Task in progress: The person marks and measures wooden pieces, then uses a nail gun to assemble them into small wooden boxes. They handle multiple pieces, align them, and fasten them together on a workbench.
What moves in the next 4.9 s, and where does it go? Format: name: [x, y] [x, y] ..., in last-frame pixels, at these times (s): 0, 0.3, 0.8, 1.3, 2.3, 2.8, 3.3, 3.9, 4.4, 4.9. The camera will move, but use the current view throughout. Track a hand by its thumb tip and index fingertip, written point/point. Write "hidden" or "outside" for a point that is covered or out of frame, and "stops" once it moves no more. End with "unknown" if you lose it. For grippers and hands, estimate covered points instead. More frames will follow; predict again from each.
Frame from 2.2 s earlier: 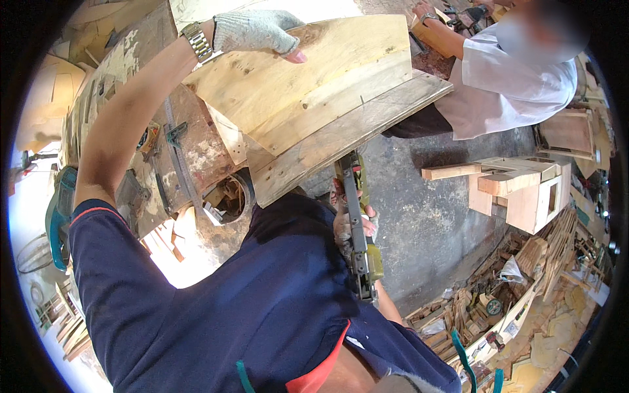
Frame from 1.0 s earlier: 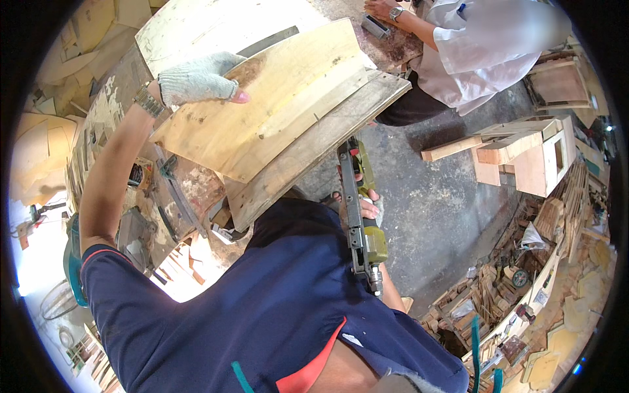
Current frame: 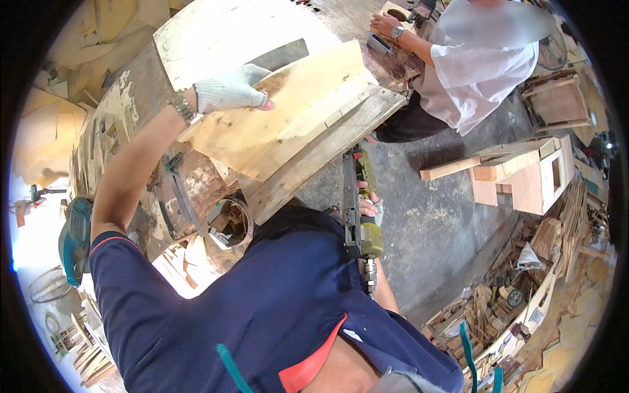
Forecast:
plywood box assembly: [295, 128] [284, 122] [246, 110] [240, 103] [235, 116] stops
green pneumatic nail gun: [362, 208] [382, 214] [367, 210] [374, 107] [298, 49] [306, 47] stops
long steel ruler: [182, 192] [182, 192] [182, 192] [182, 192] [182, 192] [151, 172] [144, 228] [231, 223] [206, 184] [120, 210]
left hand: [276, 109]/[277, 87] [266, 104]/[258, 93] [235, 92]/[198, 81] [235, 129]/[216, 120] [207, 170]/[202, 170] [197, 207]/[201, 211] [204, 284]/[206, 282] [202, 294]/[200, 290] [191, 254]/[186, 254] [170, 272]/[180, 280]
right hand: [375, 193]/[364, 180] [395, 210]/[385, 197] [388, 209]/[373, 197] [380, 104]/[381, 99] [310, 61]/[315, 40] [314, 91]/[318, 74] [139, 195]/[140, 209] [367, 94]/[335, 92] [275, 120]/[261, 123] [212, 151]/[213, 135]

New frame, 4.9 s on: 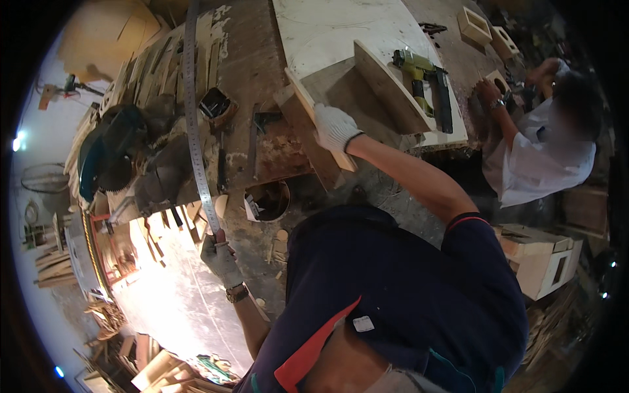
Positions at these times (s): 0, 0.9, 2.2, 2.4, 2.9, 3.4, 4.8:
plywood box assembly: [352, 110] [360, 145] [350, 150] [349, 147] [350, 147] [348, 146] [322, 127]
long steel ruler: [194, 138] [262, 206] [289, 190] [293, 189] [291, 188] [289, 190] [242, 230]
left hand: [218, 226]/[224, 238] [259, 254]/[253, 258] [275, 258]/[268, 268] [272, 261]/[268, 264] [275, 259]/[268, 268] [274, 259]/[268, 266] [290, 281]/[294, 294]
right hand: [317, 127]/[324, 113] [386, 197]/[373, 183] [384, 200]/[367, 190] [381, 197]/[365, 189] [385, 202]/[364, 188] [387, 201]/[363, 183] [343, 144]/[334, 133]

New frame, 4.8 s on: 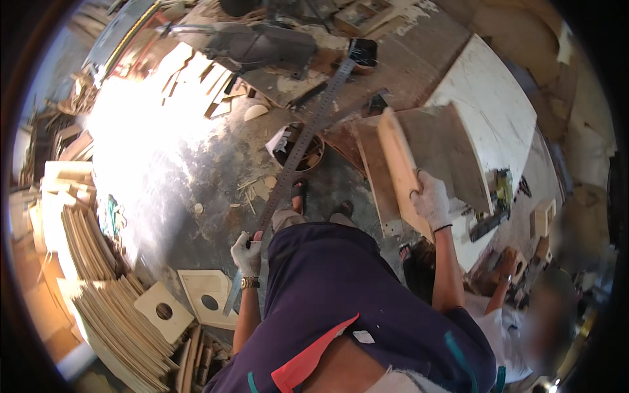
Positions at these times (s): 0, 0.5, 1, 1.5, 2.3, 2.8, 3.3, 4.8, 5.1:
plywood box assembly: [425, 167] [412, 180] [412, 175] [411, 175] [407, 174] [417, 164] [398, 146] stops
long steel ruler: [295, 162] [323, 173] [321, 182] [315, 188] [306, 193] [256, 163] [110, 115] [251, 41] [257, 50]
short wood offcut: hidden hidden hidden hidden hidden hidden hidden [234, 15] [210, 29]
left hand: [259, 230]/[250, 242] [274, 203]/[258, 208] [274, 207]/[256, 212] [268, 215]/[254, 220] [267, 216]/[254, 221] [216, 208]/[205, 216] [129, 150]/[136, 155] [227, 27]/[222, 21] [205, 40]/[200, 34]
right hand: [413, 189]/[416, 175] [404, 225]/[410, 217] [401, 226]/[408, 221] [397, 231]/[402, 221] [397, 229]/[402, 222] [427, 192]/[435, 187] [214, 114]/[219, 103] [173, 108]/[173, 111] [172, 122]/[172, 122]

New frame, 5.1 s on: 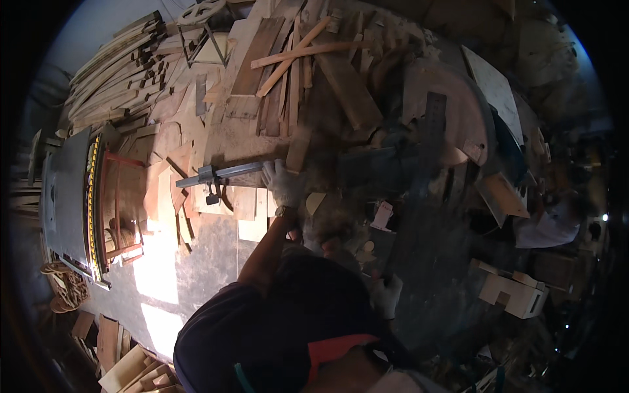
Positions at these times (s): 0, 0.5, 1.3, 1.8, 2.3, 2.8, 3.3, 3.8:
long steel ruler: [425, 172] [427, 169] [417, 157] [295, 208] [310, 260] [350, 210] [357, 205] [362, 148]
long wooden plank: hidden hidden [335, 389] [289, 296] [345, 198] [358, 161] [349, 161] [349, 161]
short wood offcut: [298, 150] [318, 20] hidden hidden hidden hidden hidden hidden
left hand: [302, 168]/[285, 163] [332, 30]/[311, 10] unknown
right hand: [377, 278]/[374, 278] [382, 261]/[381, 265] [399, 247]/[399, 249] [374, 253]/[371, 248] [381, 271]/[387, 260] [397, 248]/[401, 248] [391, 220]/[394, 211] [383, 168]/[386, 153]

